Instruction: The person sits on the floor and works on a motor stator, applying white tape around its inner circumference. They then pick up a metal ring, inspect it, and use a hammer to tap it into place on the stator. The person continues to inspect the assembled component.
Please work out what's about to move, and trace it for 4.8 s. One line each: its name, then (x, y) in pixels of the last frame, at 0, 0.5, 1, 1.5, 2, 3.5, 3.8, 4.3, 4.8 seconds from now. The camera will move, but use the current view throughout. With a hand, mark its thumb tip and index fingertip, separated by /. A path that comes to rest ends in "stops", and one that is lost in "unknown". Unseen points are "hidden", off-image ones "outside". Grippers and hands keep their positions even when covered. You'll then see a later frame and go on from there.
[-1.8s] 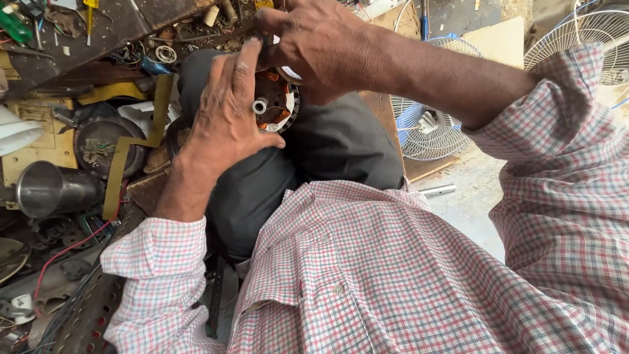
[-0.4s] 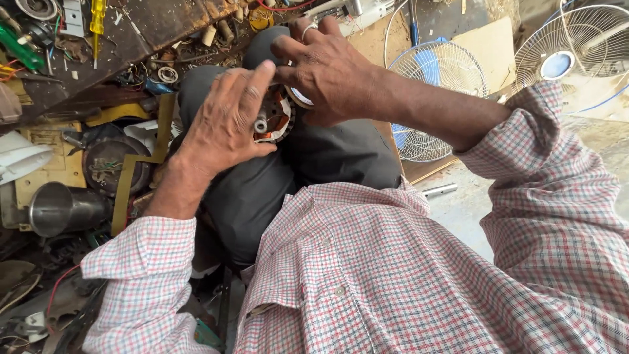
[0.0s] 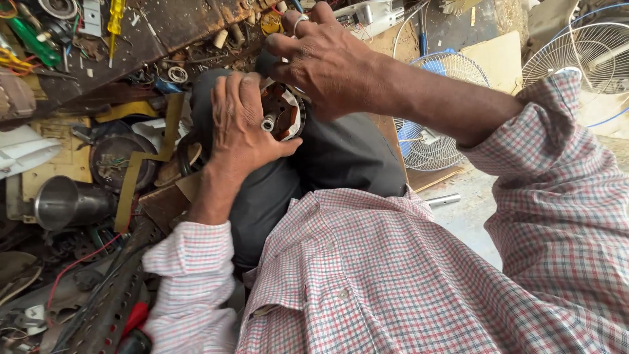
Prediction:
motor stator with copper windings: (275, 111) (286, 115) (284, 115) (281, 118) (280, 105) (284, 112) (286, 110) (276, 107) (287, 105)
roll of white tape: (307, 93) (322, 98) (320, 108) (320, 103) (299, 73) (314, 96) (317, 106) (297, 78) (303, 75)
left hand: (296, 139)/(259, 76) (307, 142)/(273, 81) (308, 150)/(272, 84) (282, 155)/(286, 72) (300, 138)/(260, 71) (301, 138)/(276, 79) (305, 136)/(277, 77) (303, 129)/(263, 59) (315, 121)/(264, 78)
right hand: (314, 98)/(277, 78) (341, 118)/(297, 83) (334, 134)/(300, 83) (330, 131)/(299, 85) (302, 88)/(272, 71) (314, 114)/(291, 88) (319, 124)/(296, 89) (299, 99)/(268, 74) (320, 84)/(279, 79)

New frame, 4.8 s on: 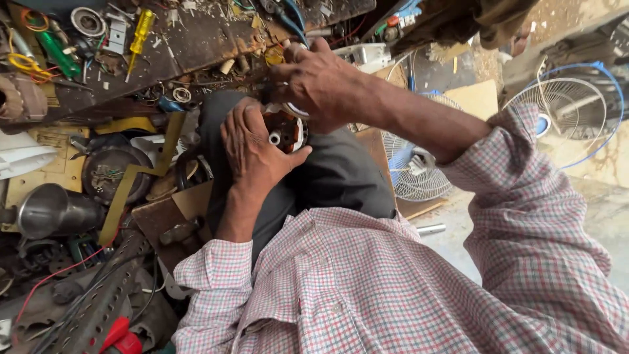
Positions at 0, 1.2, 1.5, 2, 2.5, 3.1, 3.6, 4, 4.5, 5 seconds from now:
roll of white tape: (298, 105) (315, 120) (318, 127) (316, 127) (301, 106) (308, 126) (313, 134) (310, 140) (307, 124) (305, 108)
left hand: (306, 147)/(262, 105) (296, 167)/(269, 93) (301, 165)/(264, 94) (290, 162)/(286, 89) (304, 144)/(264, 104) (306, 168)/(256, 92) (271, 168)/(280, 93) (289, 163)/(272, 86) (307, 140)/(248, 92) (315, 152)/(266, 111)
right hand: (313, 113)/(276, 107) (322, 143)/(291, 109) (326, 145)/(300, 112) (323, 147)/(298, 106) (309, 124)/(273, 97) (309, 143)/(284, 109) (329, 156)/(298, 110) (321, 161)/(293, 108) (300, 128)/(265, 93) (324, 108)/(278, 92)

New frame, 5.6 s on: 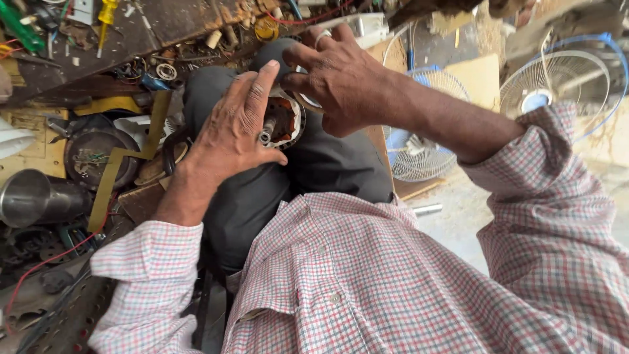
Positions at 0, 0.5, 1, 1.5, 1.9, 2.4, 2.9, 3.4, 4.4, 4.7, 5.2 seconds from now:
roll of white tape: (311, 98) (309, 101) (318, 109) (306, 96) (297, 85) (300, 103) (304, 108) (310, 113) (310, 121) (308, 110) hidden
left hand: (286, 164)/(271, 66) (281, 165)/(276, 82) (296, 151)/(274, 77) (297, 126)/(254, 78) (297, 127)/(252, 83) (292, 163)/(266, 66) (272, 155)/(275, 71) (290, 151)/(276, 86) (288, 142)/(271, 86) (299, 132)/(263, 88) (290, 102)/(294, 86)
right hand: (337, 110)/(288, 86) (333, 114)/(288, 88) (337, 121)/(296, 87) (298, 100)/(265, 78) (306, 103)/(273, 80) (312, 120)/(276, 79) (308, 113)/(286, 81) (334, 134)/(297, 88) (315, 147)/(305, 91) (308, 125)/(294, 92) (299, 113)/(297, 97)

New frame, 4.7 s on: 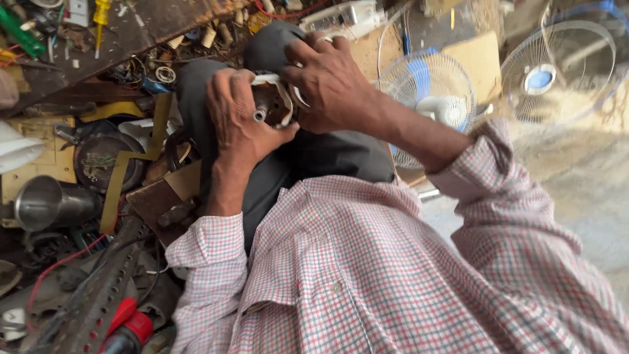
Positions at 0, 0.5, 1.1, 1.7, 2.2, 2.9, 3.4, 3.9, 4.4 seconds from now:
motor stator with copper windings: (268, 102) (266, 113) (265, 122) (266, 133) (261, 117) (270, 107) stops
roll of white tape: (302, 96) hidden hidden (315, 108) hidden hidden (326, 139) (343, 113) (332, 143)
left hand: (295, 120)/(254, 77) (281, 88)/(284, 71) (277, 98)/(270, 97) (277, 121)/(282, 123) (242, 139)/(209, 92) (315, 161)/(253, 114) (279, 128)/(271, 129) (256, 132)/(252, 109) (262, 102)/(258, 101)
right hand: (304, 112)/(286, 79) (292, 100)/(289, 84) (301, 87)/(301, 78) (309, 76)/(311, 76) (297, 117)/(294, 96) (298, 119)/(288, 105) (298, 109)/(291, 100) (287, 136)/(281, 115) (292, 134)/(294, 119)

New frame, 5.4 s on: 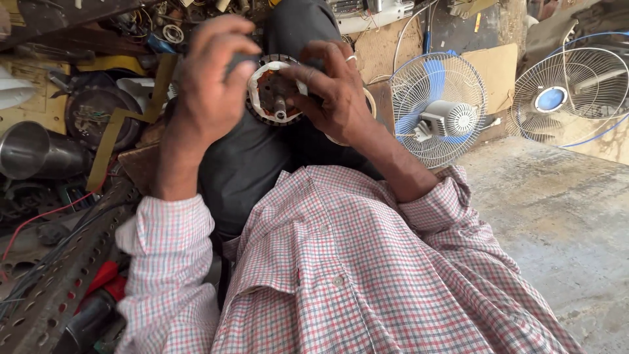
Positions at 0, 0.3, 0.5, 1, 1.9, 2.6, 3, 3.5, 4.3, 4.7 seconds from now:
motor stator with copper windings: (278, 90) (280, 90) (286, 92) (282, 99) (290, 91) (291, 88) (290, 95) (290, 91) (287, 80) (285, 80)
roll of white tape: (352, 116) (345, 128) (347, 131) (360, 117) (357, 120) (335, 109) (338, 113) (339, 111) (336, 106) (332, 113)
left hand: (251, 62)/(250, 53) (246, 97)/(252, 84) (291, 77)/(300, 68) (273, 81)/(295, 74) (311, 131)/(286, 50) (276, 74)/(269, 60) (275, 74)/(273, 70) (273, 79)/(272, 83) (274, 100)/(273, 83) (278, 114)/(279, 110)
right hand: (293, 100)/(287, 73) (307, 112)/(308, 103) (325, 100)/(323, 83) (310, 111)/(303, 91) (315, 95)/(293, 60) (291, 73)/(282, 56) (289, 74)/(283, 62) (291, 79)/(283, 69) (318, 74)/(303, 64) (312, 99)/(293, 78)

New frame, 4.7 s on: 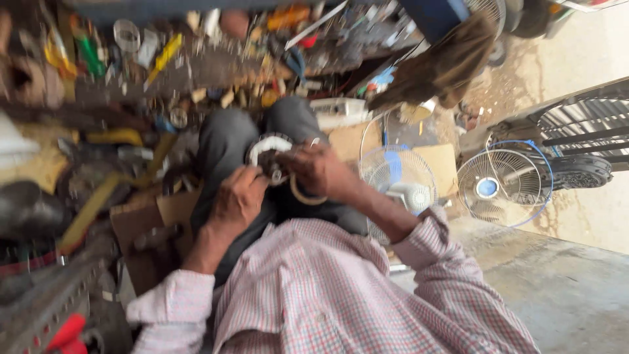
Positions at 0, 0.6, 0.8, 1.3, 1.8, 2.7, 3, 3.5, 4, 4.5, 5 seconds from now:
motor stator with copper windings: (271, 158) (263, 150) (262, 149) (269, 152) (249, 152) (305, 179) (311, 176) (312, 190) (313, 186) (323, 166) (325, 165)
roll of white tape: (309, 186) (298, 178) (296, 175) (306, 180) (332, 174) hidden hidden hidden hidden hidden hidden
left hand: (262, 185)/(264, 182) (272, 170)/(264, 162) (271, 168)/(263, 161) (275, 183)/(272, 128) (267, 173)/(244, 128) (325, 220)/(301, 142) (325, 196)/(309, 151) (326, 198)/(324, 171) (324, 208)/(313, 159) (350, 221)/(363, 190) (360, 228)/(360, 178)
right hand: (292, 174)/(278, 157) (273, 156)/(270, 141) (268, 152)/(266, 140) (296, 198)/(304, 152) (315, 182)/(324, 157) (321, 152)/(294, 144) (324, 152)/(302, 143) (316, 161)/(302, 154) (318, 161)/(301, 148) (349, 154)/(330, 132) (353, 154)/(334, 134)

